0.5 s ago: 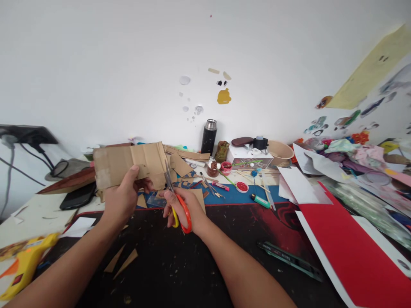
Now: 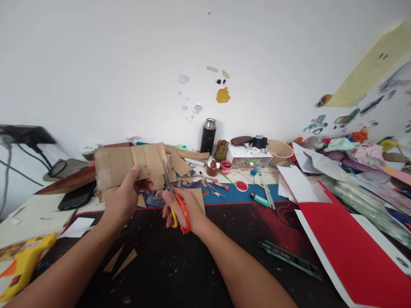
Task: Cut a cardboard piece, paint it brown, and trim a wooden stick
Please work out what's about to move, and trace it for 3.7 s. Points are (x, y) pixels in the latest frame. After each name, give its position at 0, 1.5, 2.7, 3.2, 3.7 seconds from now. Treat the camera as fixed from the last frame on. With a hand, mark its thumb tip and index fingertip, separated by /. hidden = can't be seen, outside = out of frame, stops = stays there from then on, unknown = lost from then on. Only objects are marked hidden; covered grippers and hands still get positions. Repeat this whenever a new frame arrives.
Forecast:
creased cardboard piece with clear tape: (132, 167) (131, 168) (137, 172) (137, 173) (140, 175)
left hand: (142, 168)/(145, 173) (141, 169)/(147, 181) (147, 174)/(152, 187) (148, 173)/(152, 188) (150, 176)/(155, 192)
right hand: (162, 191)/(160, 201) (155, 200)/(159, 203) (163, 192)/(169, 205) (161, 193)/(166, 205) (162, 192)/(164, 198)

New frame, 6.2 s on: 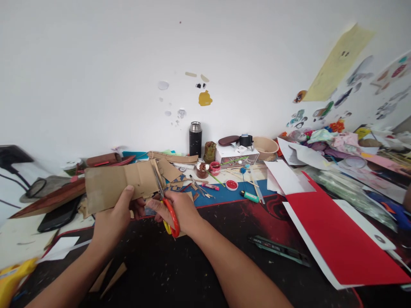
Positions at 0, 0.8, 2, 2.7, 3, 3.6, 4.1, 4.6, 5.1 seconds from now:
creased cardboard piece with clear tape: (122, 186) (123, 185) (126, 188) (127, 189) (128, 189) (125, 186) (132, 188) stops
left hand: (134, 185)/(139, 201) (134, 185)/(139, 204) (139, 187)/(144, 205) (140, 189)/(145, 206) (140, 188)/(145, 204) (136, 186)/(141, 204) (143, 188)/(146, 209) stops

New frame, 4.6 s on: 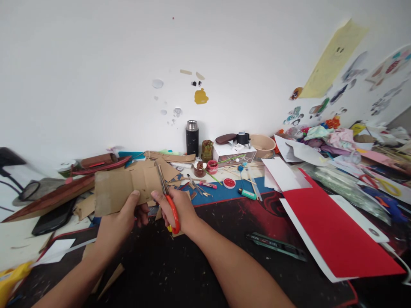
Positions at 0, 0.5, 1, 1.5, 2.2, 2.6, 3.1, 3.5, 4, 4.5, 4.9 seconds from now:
creased cardboard piece with clear tape: (128, 189) (129, 190) (129, 190) (129, 190) (113, 182) (144, 199) (173, 214) (178, 216) (167, 204) (119, 181) (110, 173)
scissors with red and yellow handles: (167, 198) (168, 199) (168, 199) (167, 199) (166, 200) (194, 178) (192, 180) (191, 180) (190, 180) (186, 183) (155, 219)
left hand: (140, 189)/(144, 210) (141, 190)/(144, 210) (141, 191)/(146, 210) (139, 189)/(142, 207) (125, 184)/(124, 191) unknown
right hand: (151, 194)/(157, 206) (151, 195)/(163, 208) (151, 194)/(163, 208) (152, 192)/(162, 206) (152, 192)/(158, 198) (194, 159)/(185, 169) (190, 161)/(183, 170) (190, 161)/(183, 170) (187, 162)/(182, 171) (178, 168)/(177, 178) (136, 231)/(159, 224)

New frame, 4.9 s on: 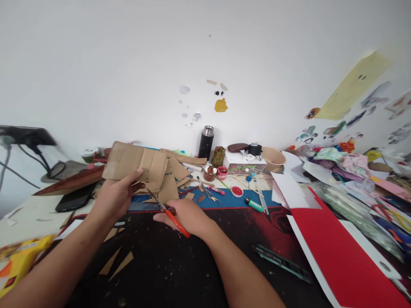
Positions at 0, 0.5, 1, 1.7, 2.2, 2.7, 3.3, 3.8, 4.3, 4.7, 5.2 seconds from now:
creased cardboard piece with clear tape: (136, 165) (148, 169) (154, 172) (167, 179) (164, 176) (165, 177) (166, 179) (157, 192) (169, 183) (166, 185) (163, 183)
scissors with red and yellow handles: (168, 214) (156, 231) stops
left hand: (147, 170)/(138, 167) (156, 176)/(151, 169) (159, 179)/(155, 170) (163, 182)/(158, 184) (165, 182)/(159, 181) (166, 182)/(162, 183) (166, 184)/(160, 189) (154, 187)/(156, 186) (155, 175)/(165, 176) (166, 189)/(166, 180) (155, 184)/(165, 182)
right hand: (150, 223)/(169, 220) (150, 240)/(149, 224) (165, 190)/(166, 195) (177, 182)/(180, 190) (173, 185)/(175, 193) (174, 184)/(179, 195) (177, 182)/(180, 191) (189, 173)/(177, 182) (186, 175)/(184, 184) (179, 181)/(180, 187) (193, 170)/(180, 174)

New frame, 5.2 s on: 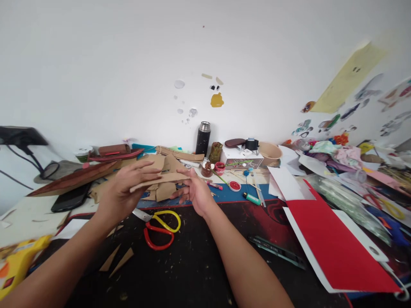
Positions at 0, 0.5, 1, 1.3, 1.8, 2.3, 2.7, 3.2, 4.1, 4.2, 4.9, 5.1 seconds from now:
creased cardboard piece with clear tape: (161, 180) (165, 180) (165, 181) (166, 183) (164, 180) (162, 186) (166, 171) (165, 168) (171, 163) stops
left hand: (152, 181)/(162, 178) (145, 168)/(148, 156) (163, 181)/(165, 178) (161, 180)/(166, 176) (160, 180)/(164, 174) (159, 182)/(159, 178) (166, 181)/(159, 188) (158, 174)/(155, 183) (161, 181)/(156, 181) (159, 179)/(155, 178) (162, 180)/(158, 183) (163, 181)/(158, 185)
right hand: (190, 166)/(177, 171) (180, 175)/(178, 178) (174, 180)/(173, 181) (174, 181)/(171, 185) (179, 175)/(176, 186) (177, 178)/(172, 187) (183, 173)/(181, 183) (173, 179)/(179, 191) (179, 175)/(178, 184) (179, 175)/(177, 184) (185, 171)/(174, 184) (184, 173)/(175, 185)

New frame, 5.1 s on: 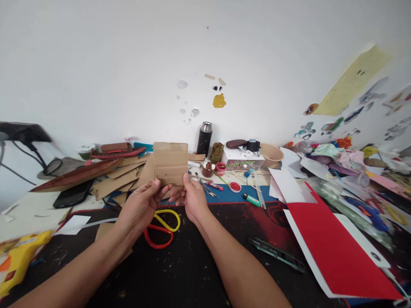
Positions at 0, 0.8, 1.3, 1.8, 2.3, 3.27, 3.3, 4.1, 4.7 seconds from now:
creased cardboard piece with clear tape: (171, 164) (170, 162) (172, 166) (172, 167) (174, 167) (170, 171) (171, 171) (169, 174) (171, 177)

